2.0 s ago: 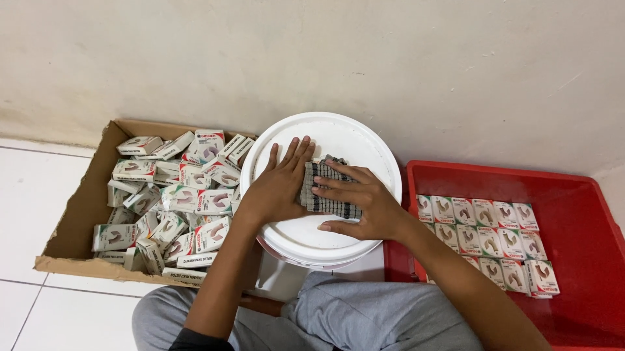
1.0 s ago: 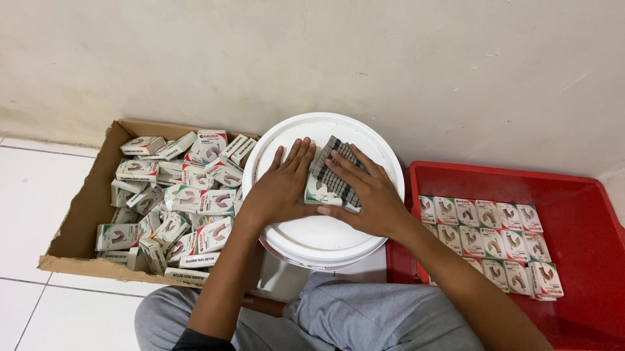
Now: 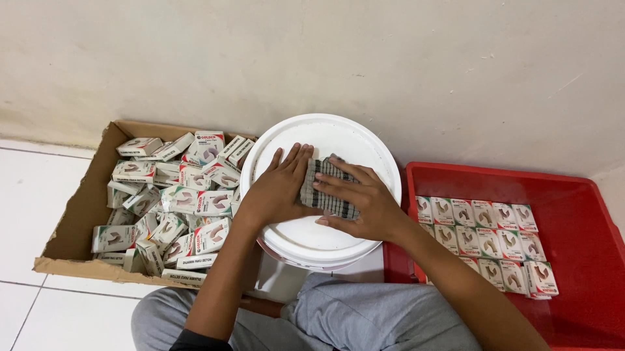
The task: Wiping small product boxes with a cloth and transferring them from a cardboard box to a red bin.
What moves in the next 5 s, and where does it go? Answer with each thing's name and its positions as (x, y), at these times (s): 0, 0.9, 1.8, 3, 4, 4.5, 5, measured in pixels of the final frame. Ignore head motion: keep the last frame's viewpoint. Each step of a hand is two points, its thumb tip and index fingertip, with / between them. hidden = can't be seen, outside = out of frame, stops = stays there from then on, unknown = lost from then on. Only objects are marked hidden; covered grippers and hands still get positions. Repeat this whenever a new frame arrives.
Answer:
gray checkered cloth: (330, 187) (335, 173) (356, 152) (360, 160) stops
small white product box: (319, 188) (319, 188) (323, 184) (316, 188) (504, 214) (469, 248) (431, 263)
left hand: (327, 218)/(312, 151) (329, 216)/(312, 151) (334, 218)/(313, 152) (324, 217)/(291, 167) (499, 241)/(481, 188) (464, 272)/(450, 229) (432, 261)/(423, 238)
right hand: (319, 222)/(313, 188) (323, 204)/(324, 163) (352, 170)/(353, 151) (314, 218)/(329, 165) (496, 241)/(526, 198) (468, 269)/(485, 236) (427, 286)/(440, 251)

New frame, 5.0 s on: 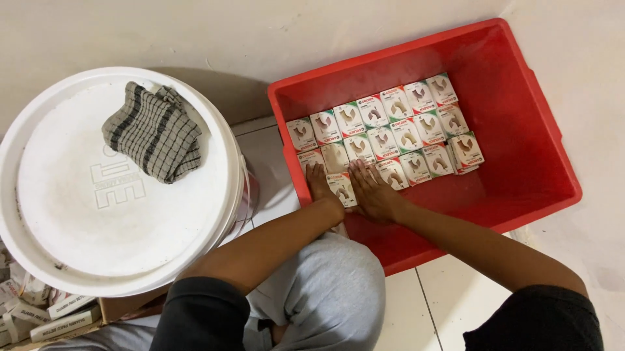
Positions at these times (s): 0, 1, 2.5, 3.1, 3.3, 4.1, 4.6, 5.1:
small white product box: (26, 238) (26, 238) (26, 238) (26, 238) (26, 238) (37, 234) (31, 241) (41, 239)
left hand: (340, 189)/(326, 166) (321, 229)/(323, 190) (310, 278)/(290, 210) outside outside (40, 271)/outside (18, 283)/outside (31, 282)/outside
right hand: (344, 215)/(349, 172) (349, 219)/(345, 180) (275, 249)/(263, 186) outside outside (13, 273)/(2, 236) outside/(12, 226) (7, 293)/outside

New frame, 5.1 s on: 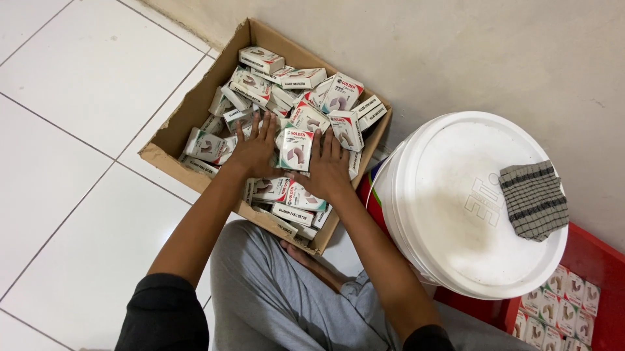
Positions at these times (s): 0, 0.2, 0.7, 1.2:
small white product box: (296, 149) (295, 150) (294, 150) (300, 131)
left hand: (287, 177)/(275, 119) (286, 176)/(279, 119) (285, 176)/(284, 122) (297, 172)/(283, 89)
right hand: (288, 177)/(319, 134) (288, 172)/(318, 134) (285, 173)/(316, 137) (286, 169)/(334, 115)

